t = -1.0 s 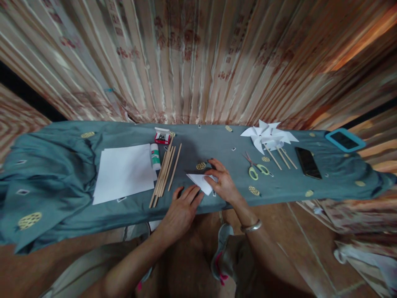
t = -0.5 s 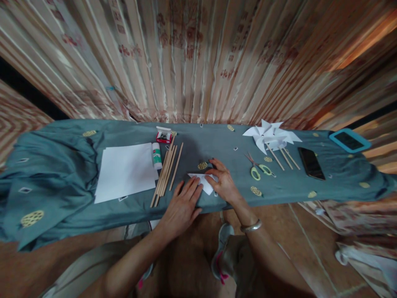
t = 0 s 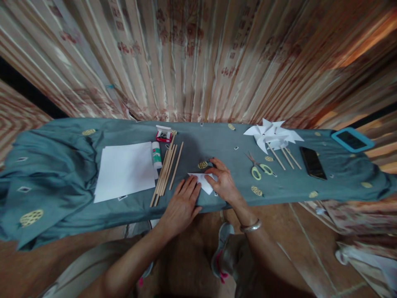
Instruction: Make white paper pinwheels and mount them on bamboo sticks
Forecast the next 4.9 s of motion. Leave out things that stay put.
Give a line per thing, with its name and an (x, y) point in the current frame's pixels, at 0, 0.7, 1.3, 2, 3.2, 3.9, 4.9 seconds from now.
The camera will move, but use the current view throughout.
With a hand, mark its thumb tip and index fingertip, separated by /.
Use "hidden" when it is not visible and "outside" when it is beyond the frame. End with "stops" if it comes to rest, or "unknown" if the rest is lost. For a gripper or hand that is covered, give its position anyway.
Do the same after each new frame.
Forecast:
right hand: (206, 175)/(203, 175) (206, 175)/(204, 175) (209, 175)/(207, 166) (216, 203)/(205, 190) (224, 194)/(218, 180) (219, 202)/(207, 193) (219, 182)/(218, 174)

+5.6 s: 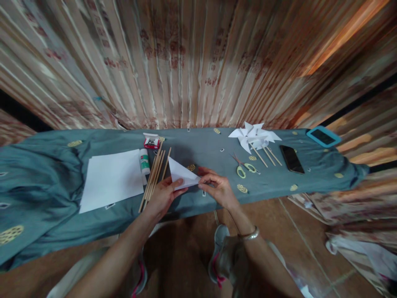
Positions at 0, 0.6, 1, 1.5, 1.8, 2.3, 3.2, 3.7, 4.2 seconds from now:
creased white paper square: (182, 175) (180, 185) (181, 185) (187, 178) (184, 183) (188, 186) (193, 179) (189, 178) (180, 161)
left hand: (183, 179)/(183, 176) (182, 178)/(180, 176) (180, 176)/(181, 176) (180, 178)/(172, 165) (180, 176)/(180, 171) (182, 183)/(188, 167) (177, 186)/(176, 174) (178, 186)/(178, 178) (171, 174)/(170, 165)
right hand: (199, 184)/(199, 183) (197, 179)/(196, 178) (197, 181)/(196, 181) (203, 175)/(203, 178) (198, 177)/(200, 181) (194, 179)/(200, 183) (210, 160)/(212, 165) (217, 161)/(217, 159) (243, 171)/(243, 166)

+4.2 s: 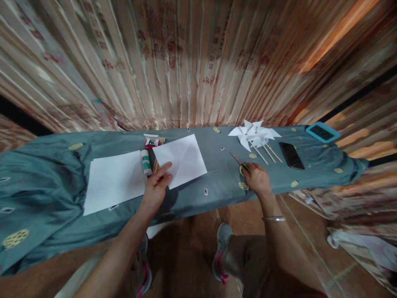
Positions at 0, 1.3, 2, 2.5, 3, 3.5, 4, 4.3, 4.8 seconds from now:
creased white paper square: (181, 161) (195, 170) (172, 153) stops
green-handled scissors: (242, 166) (220, 170) (204, 174) (189, 197) (187, 195) stops
left hand: (173, 174)/(172, 165) (183, 180)/(181, 164) (179, 170)/(175, 171) (175, 166)/(174, 170) (177, 169)/(176, 169) stops
right hand: (244, 169)/(244, 164) (207, 179)/(212, 167) (198, 174)/(195, 173) (185, 203)/(183, 203) (186, 202)/(183, 204) (183, 203)/(183, 203) stops

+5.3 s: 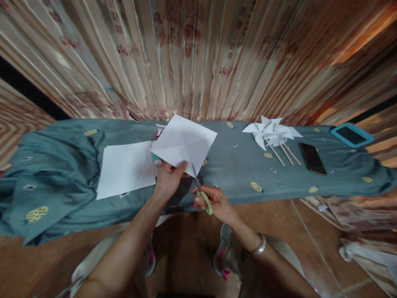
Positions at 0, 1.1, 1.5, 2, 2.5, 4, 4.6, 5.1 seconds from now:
creased white paper square: (184, 144) (182, 143) (185, 145) (187, 148) (189, 149) (193, 151) (196, 153) (196, 154)
green-handled scissors: (200, 190) (199, 190) (200, 189) (201, 188) (202, 187) (205, 185) stops
left hand: (188, 162)/(186, 162) (187, 162)/(185, 162) (190, 164)/(187, 162) (190, 166)/(188, 162) (193, 167)/(190, 166) (199, 170)/(195, 168) (200, 172)/(196, 169) (202, 172)/(197, 172)

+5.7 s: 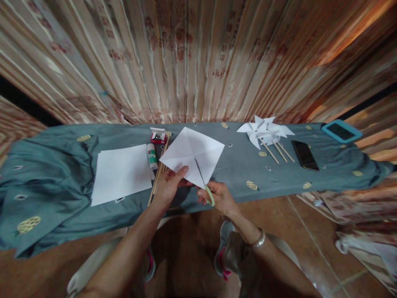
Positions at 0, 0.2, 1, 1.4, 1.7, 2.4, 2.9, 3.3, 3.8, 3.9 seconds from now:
creased white paper square: (192, 156) (193, 161) (181, 145) stops
green-handled scissors: (205, 184) (210, 186) (220, 194) (201, 195) (201, 192) stops
left hand: (189, 167)/(186, 164) (164, 154)/(173, 158) (173, 159)/(170, 156) (185, 163)/(179, 155) (187, 164)/(181, 152) (187, 164)/(182, 154) (188, 165)/(182, 154) (187, 165)/(182, 156) stops
right hand: (195, 193)/(193, 192) (203, 199)/(204, 198) (218, 207)/(212, 200) (198, 210)/(192, 200) (198, 201)/(191, 195) (196, 201)/(191, 196) (196, 201)/(192, 197) (196, 203)/(193, 197) (193, 205)/(192, 197) (193, 205)/(192, 197)

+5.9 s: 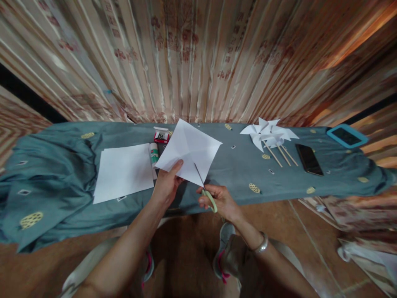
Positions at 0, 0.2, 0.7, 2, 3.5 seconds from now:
creased white paper square: (189, 151) (189, 153) (192, 155) (195, 158) (198, 160)
left hand: (185, 161)/(182, 156) (184, 160)/(179, 157) (186, 162)/(182, 156) (189, 165)/(184, 158) (177, 160)/(177, 156)
right hand: (195, 203)/(197, 196) (196, 203)/(197, 196) (197, 202)/(198, 196) (197, 197)/(201, 198) (200, 200)/(207, 201)

